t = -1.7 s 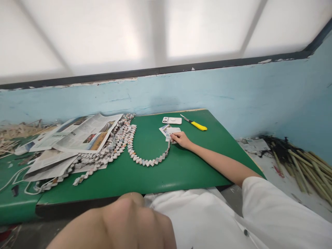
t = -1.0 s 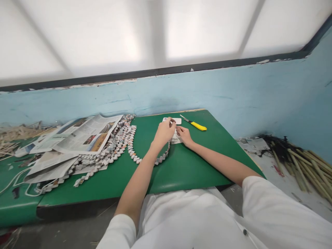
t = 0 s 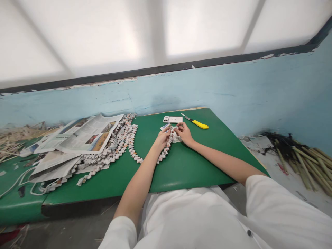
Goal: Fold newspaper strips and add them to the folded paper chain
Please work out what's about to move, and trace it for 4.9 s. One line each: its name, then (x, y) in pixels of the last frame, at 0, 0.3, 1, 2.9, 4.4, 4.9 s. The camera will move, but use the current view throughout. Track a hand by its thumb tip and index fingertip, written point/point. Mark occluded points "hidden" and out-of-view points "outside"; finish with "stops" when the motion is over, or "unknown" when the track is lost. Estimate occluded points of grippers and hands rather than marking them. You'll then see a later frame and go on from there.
narrow folded newspaper strip: (173, 128) (173, 129) (173, 129) hidden (207, 105) (171, 129)
right hand: (174, 128)/(178, 127) (173, 130)/(177, 132) (174, 131)/(174, 133) unknown

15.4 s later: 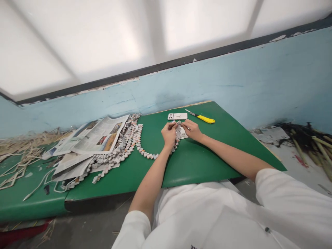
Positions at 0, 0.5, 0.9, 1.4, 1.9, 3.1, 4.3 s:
curved folded paper chain: (153, 156) (151, 158) (150, 157) (149, 157) (150, 158) (150, 159) (145, 159)
left hand: (177, 124)/(176, 124) (180, 126)/(178, 128) (181, 127)/(177, 129) (178, 126)/(176, 127) (178, 125)/(175, 125) (177, 126)/(174, 127) (163, 122)/(162, 123)
right hand: (182, 126)/(180, 128) (181, 127)/(182, 129) (180, 126)/(179, 125) (177, 126)/(177, 126) (178, 127)/(176, 125) (177, 129)/(175, 127) (176, 133)/(181, 123)

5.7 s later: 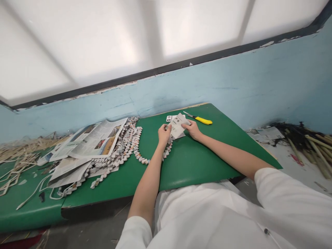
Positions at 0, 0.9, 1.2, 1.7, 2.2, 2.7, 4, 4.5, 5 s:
small rectangular newspaper piece: (178, 124) (178, 128) (179, 132) (177, 129) (177, 131) (176, 131) (179, 128) (183, 130) (176, 128)
left hand: (172, 125)/(171, 127) (173, 129)/(174, 130) (174, 125)/(178, 127) (178, 129)/(175, 127) (179, 131)/(176, 130) (176, 127)/(176, 131) (179, 130)/(177, 132) (182, 133)/(180, 135) (172, 124)/(170, 128)
right hand: (181, 125)/(181, 122) (184, 125)/(183, 125) (185, 127)/(186, 127) (183, 120)/(182, 127) (179, 125)/(182, 131) (179, 125)/(182, 130) (183, 121)/(184, 128) (178, 129)/(178, 128) unknown

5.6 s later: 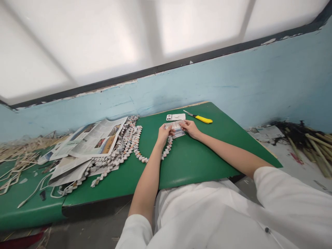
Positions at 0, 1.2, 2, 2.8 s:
left hand: (173, 125)/(171, 125) (181, 126)/(180, 132) (181, 127)/(181, 135) (182, 126)/(181, 132)

